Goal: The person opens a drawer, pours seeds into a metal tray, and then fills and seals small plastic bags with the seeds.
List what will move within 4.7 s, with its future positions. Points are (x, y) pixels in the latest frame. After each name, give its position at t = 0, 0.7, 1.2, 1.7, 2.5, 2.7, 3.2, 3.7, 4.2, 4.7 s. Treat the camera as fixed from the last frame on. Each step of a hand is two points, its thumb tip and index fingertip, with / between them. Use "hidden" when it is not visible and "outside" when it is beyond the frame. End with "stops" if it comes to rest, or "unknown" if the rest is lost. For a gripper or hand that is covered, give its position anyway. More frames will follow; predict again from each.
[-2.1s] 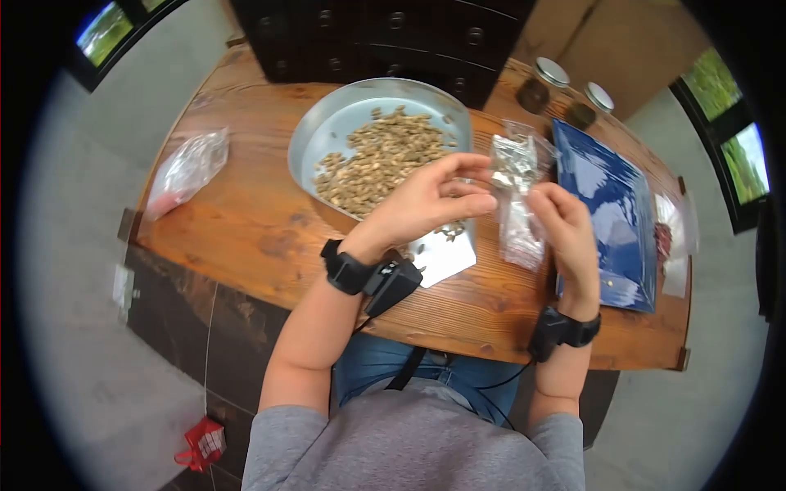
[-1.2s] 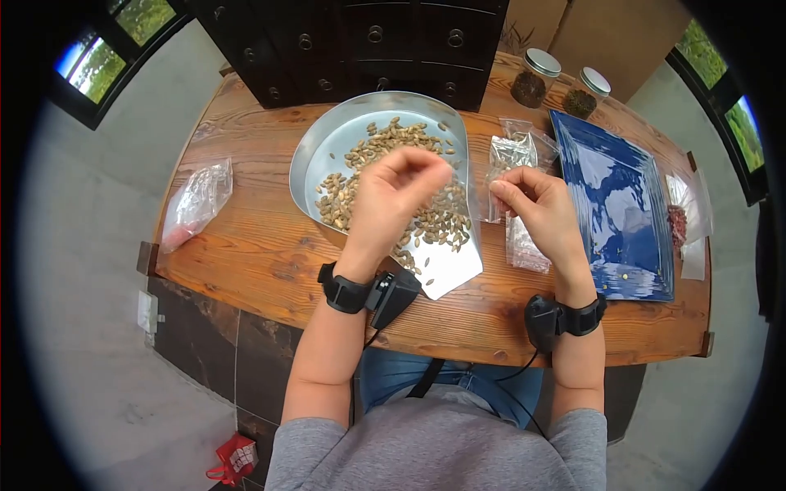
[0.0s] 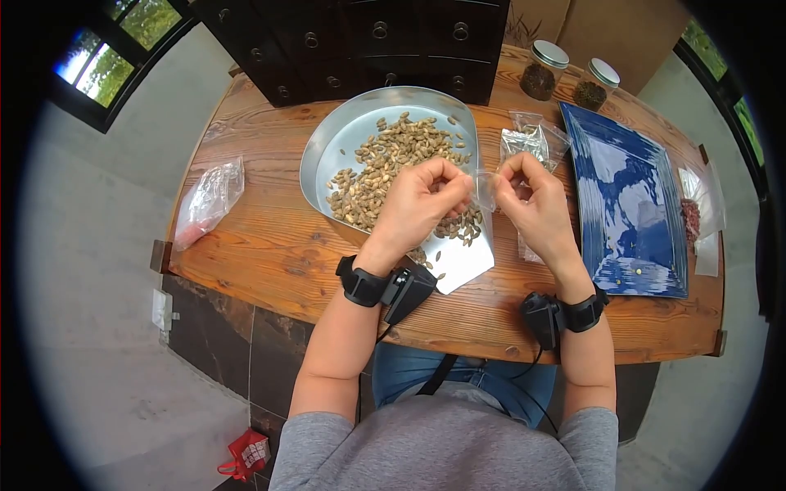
small clear zip bag: (483, 193) (448, 178) (379, 153) (322, 154) (383, 153) (389, 160) (420, 185) (429, 186) (431, 190) (428, 183)
left hand: (469, 179)/(468, 187) (479, 217)/(458, 126) (415, 146)/(402, 117) (317, 120)/(321, 105) (415, 139)/(412, 129) (428, 151)/(416, 147) (460, 185)/(447, 173) (469, 203)/(461, 156) (465, 202)/(451, 135) (465, 195)/(439, 123)
right hand: (491, 183)/(498, 182) (466, 164)/(470, 155) (457, 165)/(457, 151) (415, 243)/(388, 228) (435, 197)/(427, 192) (441, 185)/(434, 179) (441, 173)/(428, 161) (456, 188)/(444, 182) (446, 185)/(436, 172) (445, 174)/(436, 158)

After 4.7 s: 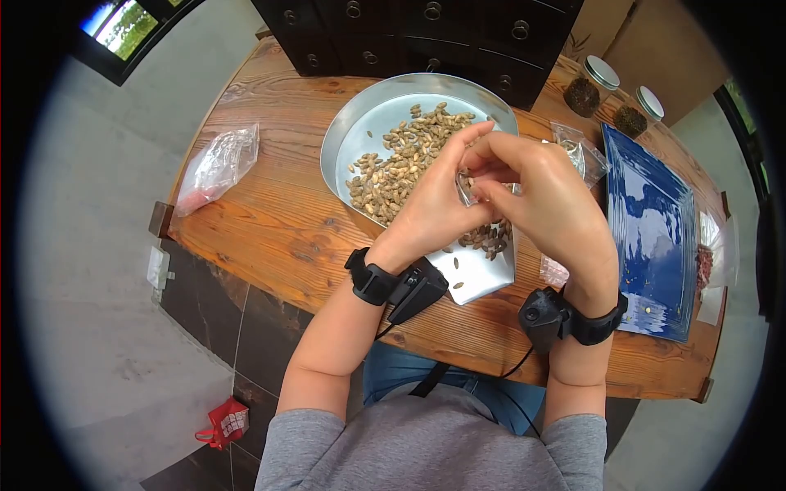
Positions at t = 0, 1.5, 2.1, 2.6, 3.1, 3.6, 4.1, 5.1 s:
small clear zip bag: (465, 188) (458, 179) (447, 176) (392, 136) (414, 140) (436, 154) (450, 178) (448, 160)
left hand: (503, 208)/(489, 125) (492, 205)/(492, 170) (490, 206)/(488, 162) (444, 133)/(426, 111) (459, 144)/(439, 113) (471, 164)/(460, 137) (489, 190)/(480, 164) (488, 171)/(478, 131)
right hand: (489, 184)/(482, 164) (484, 193)/(469, 177) (474, 196)/(462, 182) (474, 205)/(466, 168) (466, 199)/(460, 182) (480, 152)/(475, 137) (476, 180)/(463, 156) (494, 133)/(489, 120)

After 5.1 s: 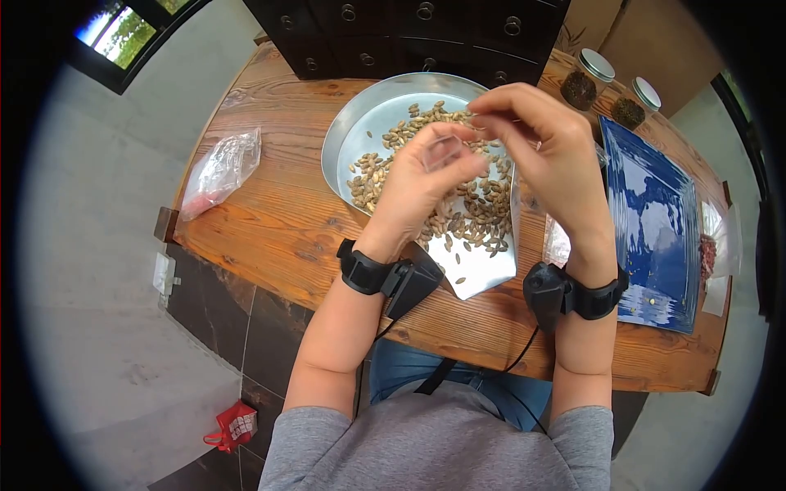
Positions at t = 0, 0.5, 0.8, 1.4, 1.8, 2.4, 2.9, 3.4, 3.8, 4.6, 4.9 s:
small clear zip bag: (445, 156) (417, 159) (404, 138) (445, 170) (446, 162) (418, 169) (425, 149) (447, 171) (444, 174) (441, 159) (467, 143)
left hand: (484, 165)/(473, 127) (430, 123)/(434, 106) (440, 129)/(431, 110) (486, 179)/(481, 150) (484, 170)/(481, 143) (395, 117)/(431, 103) (465, 149)/(456, 131) (486, 185)/(483, 158) (483, 191)/(486, 157) (481, 165)/(461, 133) (458, 133)/(449, 102)
right hand: (487, 127)/(482, 115) (456, 215)/(445, 187) (461, 186)/(459, 178) (469, 169)/(461, 154) (476, 142)/(468, 128) (458, 213)/(450, 194) (477, 166)/(476, 158) (474, 166)/(468, 155) (470, 171)/(463, 161) (456, 170)/(464, 158) (498, 130)/(497, 125)

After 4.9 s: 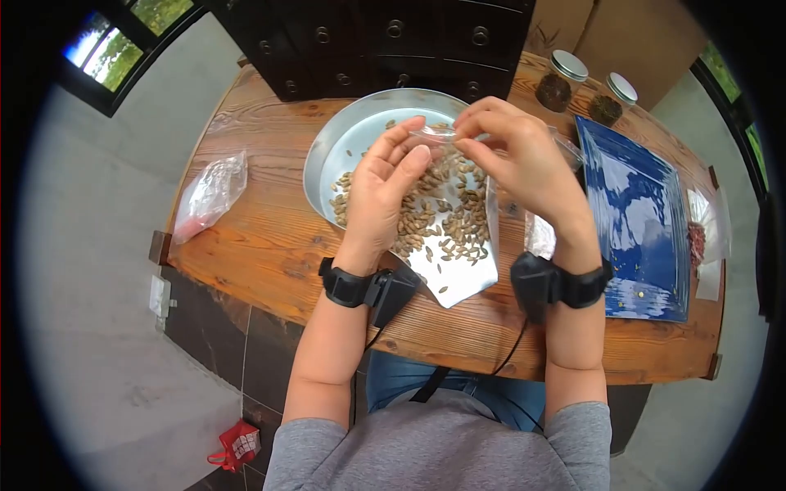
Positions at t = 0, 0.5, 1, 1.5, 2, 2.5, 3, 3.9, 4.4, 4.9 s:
small clear zip bag: (436, 157) (433, 174) (436, 192) (434, 200) (430, 201) (428, 183) (425, 191) (410, 187) (459, 223) (467, 210)
left hand: (426, 149)/(418, 118) (428, 153)/(434, 152) (433, 157)/(435, 150) (427, 155)/(431, 153) (424, 154)/(427, 156) (409, 148)/(412, 151) (423, 149)/(432, 154) (431, 159)/(435, 151) (462, 185)/(467, 181) (437, 166)/(444, 163)
right hand: (464, 142)/(463, 137) (452, 154)/(450, 145) (450, 153)/(455, 149) (447, 156)/(451, 158) (440, 158)/(447, 165) (454, 154)/(458, 160) (449, 154)/(456, 157) (451, 156)/(457, 157) (509, 198)/(513, 197) (527, 190)/(525, 192)

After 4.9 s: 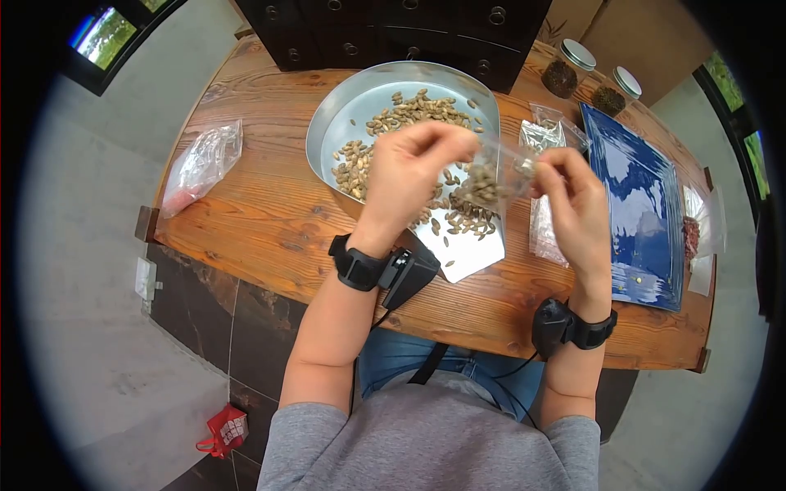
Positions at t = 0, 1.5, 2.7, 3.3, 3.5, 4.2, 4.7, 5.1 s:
small clear zip bag: (494, 174) (520, 155) stops
small clear zip bag: hidden hidden (554, 217) (556, 227) (575, 209) (493, 120) (459, 162) (463, 145)
left hand: (458, 133)/(462, 131) (283, 103)/(293, 95) (323, 94)/(336, 87) (341, 92)/(353, 85) (375, 95)/(387, 87) (465, 138)/(459, 129) (457, 148)/(442, 154) (498, 194)/(474, 105)
right hand: (544, 164)/(541, 166) (455, 113)/(454, 89) (554, 249)/(558, 227) (579, 238)/(573, 236) (587, 216)/(590, 212) (476, 143)/(476, 138) (475, 139)/(480, 128) (483, 128)/(492, 122)

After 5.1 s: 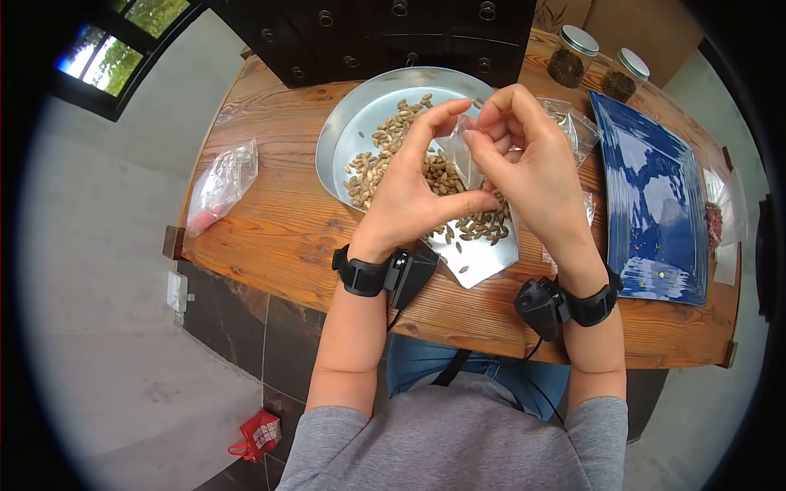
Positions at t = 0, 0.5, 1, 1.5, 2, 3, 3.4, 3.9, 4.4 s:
small clear zip bag: (459, 153) (447, 152) (441, 159) (437, 177) (445, 178) (375, 130) (426, 152) (436, 158) (378, 133)
left hand: (498, 200)/(466, 111) (466, 170)/(463, 112) (456, 174)/(466, 116) (452, 183)/(474, 138) (495, 210)/(485, 136) (401, 118)/(385, 105) (448, 161)/(440, 138) (465, 173)/(461, 147) (418, 121)/(398, 102)
right hand: (476, 134)/(485, 127) (474, 134)/(463, 126) (470, 163)/(463, 151) (473, 184)/(470, 174) (478, 195)/(468, 181) (454, 172)/(444, 161) (461, 141)/(455, 132) (446, 157)/(430, 142) (459, 203)/(434, 168)

